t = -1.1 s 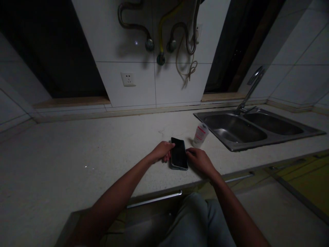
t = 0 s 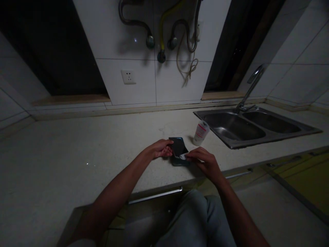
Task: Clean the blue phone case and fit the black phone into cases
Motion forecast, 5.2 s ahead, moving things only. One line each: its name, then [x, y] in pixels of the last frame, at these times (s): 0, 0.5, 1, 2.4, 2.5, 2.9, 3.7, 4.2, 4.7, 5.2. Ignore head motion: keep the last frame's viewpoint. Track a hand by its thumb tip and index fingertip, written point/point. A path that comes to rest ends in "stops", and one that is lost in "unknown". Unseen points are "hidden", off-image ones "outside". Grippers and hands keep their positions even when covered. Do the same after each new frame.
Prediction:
black phone: [178, 148] [178, 150] [177, 150] [172, 145] [171, 145] [173, 145] [171, 141] [171, 142] [168, 136] [165, 136]
blue phone case: [179, 160] [179, 160] [179, 160] [177, 146] [176, 144] [174, 145] [172, 142] [171, 143] [169, 137] [165, 137]
white cleaning wipe: [183, 156] [185, 148] [189, 151] [174, 157] stops
left hand: [172, 143]/[173, 150] [173, 142]/[171, 151] [173, 140]/[171, 146] [169, 142]/[167, 142] [169, 142]/[167, 142] [171, 142]/[166, 142] [169, 136]/[166, 137] [169, 137]/[164, 138] [166, 131]/[161, 133] [162, 130]/[158, 132]
right hand: [189, 158]/[185, 157] [186, 148]/[184, 148] [192, 146]/[190, 141] [179, 145]/[180, 137] [177, 143]/[177, 137] [176, 147]/[174, 140] [176, 149]/[174, 141] [174, 148]/[174, 142] [176, 147]/[175, 146] [177, 145]/[173, 144]

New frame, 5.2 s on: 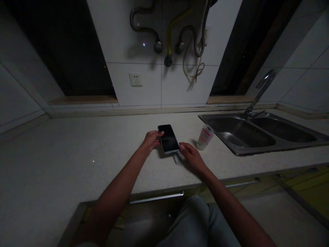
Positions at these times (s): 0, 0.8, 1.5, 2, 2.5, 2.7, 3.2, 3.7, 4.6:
black phone: [168, 139] [166, 141] [171, 140] [165, 145] [164, 149] [164, 151] stops
blue phone case: [169, 140] [167, 142] [171, 141] [165, 147] [164, 150] [164, 152] stops
white cleaning wipe: [177, 158] [179, 148] [188, 147] stops
left hand: [166, 132]/[161, 135] [166, 136]/[161, 137] [168, 135]/[162, 136] [163, 140]/[159, 141] [163, 142]/[160, 148] [163, 144]/[160, 148] [158, 139]/[153, 148] [151, 137]/[150, 140] [170, 143]/[156, 139]
right hand: [180, 148]/[176, 147] [178, 148]/[180, 140] [171, 151]/[173, 146] [171, 151]/[170, 150] [174, 153]/[173, 153] [174, 154]/[172, 154] [173, 151]/[171, 147] [197, 143]/[197, 151] [186, 149]/[188, 158]

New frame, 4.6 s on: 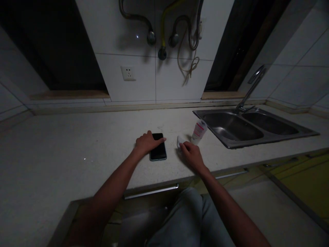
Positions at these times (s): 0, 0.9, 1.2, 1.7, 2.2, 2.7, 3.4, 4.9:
black phone: [158, 147] [158, 139] [159, 139] [160, 142] [161, 142] [162, 142] [161, 141] [161, 138]
blue phone case: [158, 148] [159, 140] [160, 141] [161, 143] [162, 143] [162, 143] [162, 142] [161, 139]
left hand: [165, 138]/[150, 134] [164, 133]/[162, 133] [159, 128]/[163, 130] [155, 126]/[163, 130] [157, 125]/[166, 133] [155, 126]/[165, 130] [154, 124]/[164, 129] [159, 128]/[164, 129]
right hand: [180, 144]/[183, 152] [176, 149]/[180, 157] [176, 149]/[180, 157] [179, 147]/[182, 156] [181, 146]/[183, 155] [200, 142]/[197, 147] [207, 134]/[216, 131] [168, 137]/[167, 143]

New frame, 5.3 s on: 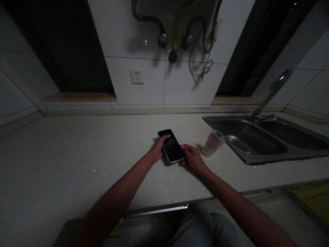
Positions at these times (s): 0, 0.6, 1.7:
left hand: [170, 135]/[172, 139] [164, 132]/[165, 140] [179, 144]/[164, 132]

